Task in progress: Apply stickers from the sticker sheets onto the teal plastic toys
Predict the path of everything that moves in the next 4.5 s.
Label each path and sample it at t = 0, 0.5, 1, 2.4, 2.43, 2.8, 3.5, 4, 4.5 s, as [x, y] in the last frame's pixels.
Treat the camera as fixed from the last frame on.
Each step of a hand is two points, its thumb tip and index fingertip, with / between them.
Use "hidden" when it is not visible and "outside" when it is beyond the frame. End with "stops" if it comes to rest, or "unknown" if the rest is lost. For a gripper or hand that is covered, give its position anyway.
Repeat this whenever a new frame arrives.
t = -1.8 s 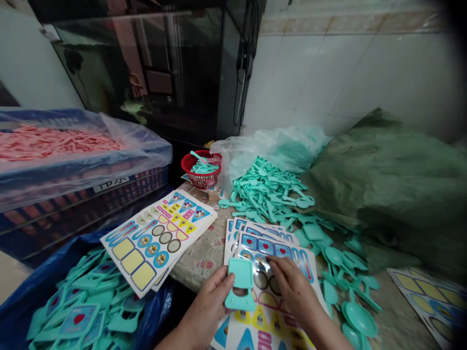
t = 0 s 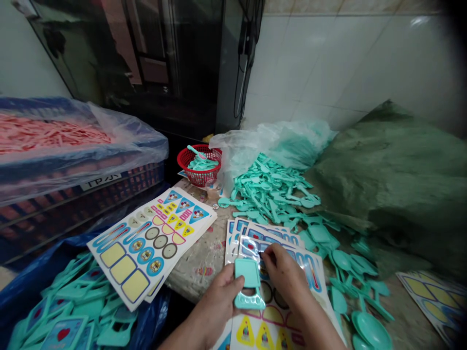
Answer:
teal plastic toy monitor: [248, 282] [248, 287] [251, 294] [250, 315] [250, 315] [248, 310] [207, 255] [208, 245] [202, 247]
teal plastic toy monitor: hidden hidden hidden hidden hidden hidden [321, 233] [321, 233] [260, 279]
blue heart sticker: [250, 247] [269, 246] [255, 292] [253, 309] [253, 308] [251, 308] [209, 248] [210, 241] [206, 240]
left hand: [248, 277]/[252, 266] [251, 279]/[253, 271] [237, 271]/[253, 267] [253, 303]/[261, 289] [252, 303]/[260, 291] [250, 305]/[250, 318] [207, 243]/[207, 235] [212, 254]/[212, 238] [253, 294]/[279, 277]
right hand: [264, 253]/[265, 258] [270, 239]/[278, 252] [268, 287]/[277, 297] [261, 307]/[274, 314] [260, 309]/[274, 316] [258, 309]/[271, 313] [310, 245]/[314, 258] [327, 229]/[332, 234] [290, 273]/[305, 291]

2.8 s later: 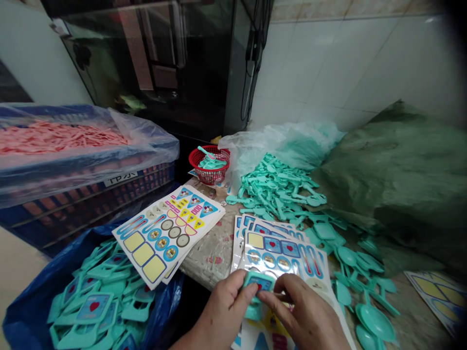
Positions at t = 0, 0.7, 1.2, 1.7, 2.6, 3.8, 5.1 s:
teal plastic toy monitor: [256, 292] [217, 245] [218, 236] [214, 238] stops
teal plastic toy monitor: hidden [327, 230] [327, 230] [268, 269] [254, 269] stops
colorful sticker sheet: [282, 295] [282, 295] [282, 295] [282, 295] [278, 285] [279, 290] [282, 286]
blue heart sticker: [259, 285] [220, 238] [220, 232] stops
left hand: [258, 285]/[258, 296] [218, 233]/[218, 227] [222, 243]/[222, 229] [260, 278]/[285, 263] [258, 259]/[260, 256] [257, 260]/[260, 256] [259, 257]/[263, 253]
right hand: [265, 291]/[277, 297] [316, 240]/[320, 253] [334, 226]/[339, 232] [295, 259]/[309, 276] [290, 250]/[290, 254] [291, 252]/[291, 256] [291, 253]/[297, 266]

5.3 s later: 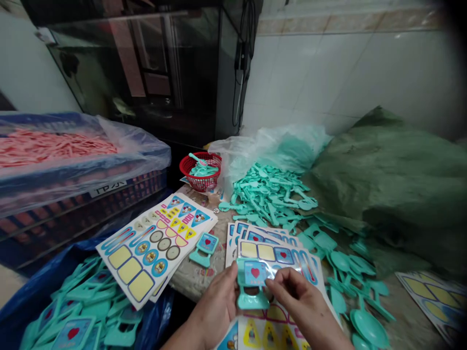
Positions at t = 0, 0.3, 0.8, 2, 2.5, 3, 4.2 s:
teal plastic toy monitor: [252, 283] [253, 288] [253, 290] [199, 239] stops
teal plastic toy monitor: hidden hidden hidden hidden hidden [243, 281] [262, 285]
blue heart sticker: [255, 273] [253, 277] [252, 278] [202, 233] stops
left hand: [239, 261]/[256, 260] [236, 263]/[254, 260] [240, 269]/[256, 265] [216, 260]/[220, 249] unknown

